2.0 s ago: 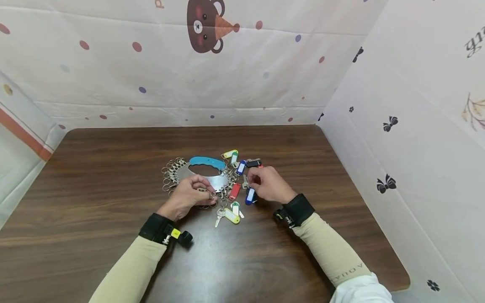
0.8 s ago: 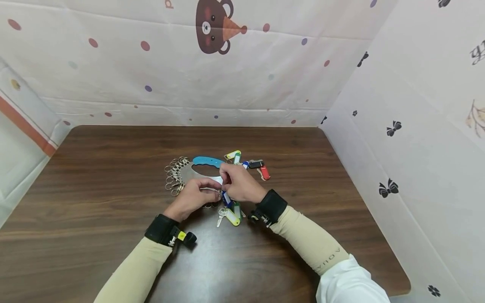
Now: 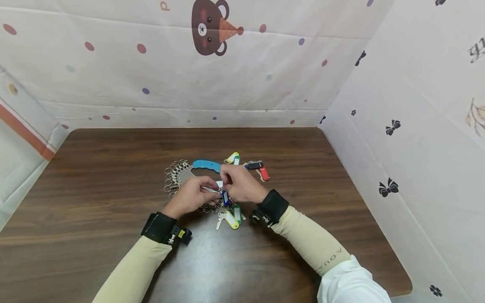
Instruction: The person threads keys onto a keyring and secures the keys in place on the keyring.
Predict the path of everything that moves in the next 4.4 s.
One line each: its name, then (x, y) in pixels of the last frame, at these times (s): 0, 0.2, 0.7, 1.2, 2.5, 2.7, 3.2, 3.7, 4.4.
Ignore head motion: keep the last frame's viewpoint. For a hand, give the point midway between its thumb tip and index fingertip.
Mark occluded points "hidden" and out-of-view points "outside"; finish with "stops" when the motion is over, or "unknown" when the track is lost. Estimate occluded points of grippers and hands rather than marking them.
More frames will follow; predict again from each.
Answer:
right hand: (229, 185) (227, 185) (222, 186) stops

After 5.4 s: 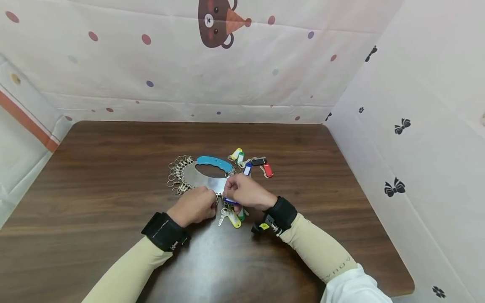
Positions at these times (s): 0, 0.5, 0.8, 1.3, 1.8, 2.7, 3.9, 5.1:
key with blue tag: (230, 201) (219, 214) stops
key with red tag: (268, 170) (265, 173) (263, 174) (249, 173) (224, 197) (222, 198) (223, 196) (233, 190)
left hand: (208, 211) (209, 214) (209, 209) (210, 199) (207, 193) (210, 187) (211, 183) (215, 196)

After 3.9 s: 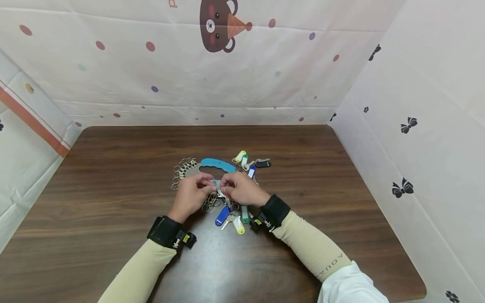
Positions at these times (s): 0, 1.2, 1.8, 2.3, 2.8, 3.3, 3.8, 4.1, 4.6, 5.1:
key with red tag: (227, 198) (236, 192) (236, 194) (233, 196) (230, 195) stops
left hand: (215, 185) (218, 198) (217, 190) (219, 189) (218, 188) (220, 191) (221, 193) stops
right hand: (222, 191) (229, 182) (229, 186) (227, 188) stops

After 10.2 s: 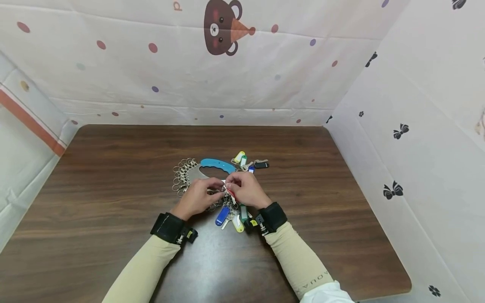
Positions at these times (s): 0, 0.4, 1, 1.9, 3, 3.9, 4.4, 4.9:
key with red tag: (231, 196) (232, 197) (231, 196) (232, 197) (222, 226) (218, 217) stops
key with black tag: hidden hidden hidden hidden (260, 194) (253, 189) (247, 199) (238, 205)
left hand: (226, 191) (226, 192) (226, 190) (227, 192) (220, 209) (204, 210) (205, 213) (206, 214)
right hand: (226, 187) (227, 187) (226, 188) (227, 188) (231, 212) (257, 184) (241, 189) (231, 197)

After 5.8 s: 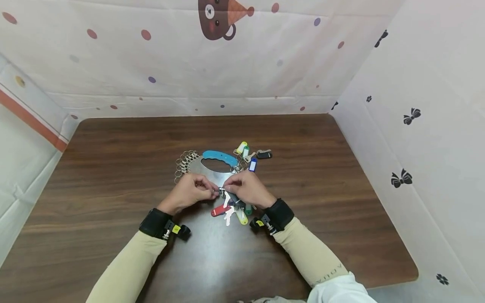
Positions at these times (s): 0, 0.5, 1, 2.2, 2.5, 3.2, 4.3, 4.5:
left hand: (212, 195) (216, 189) (216, 188) (217, 188) (217, 188) (220, 189) (222, 187) (223, 187)

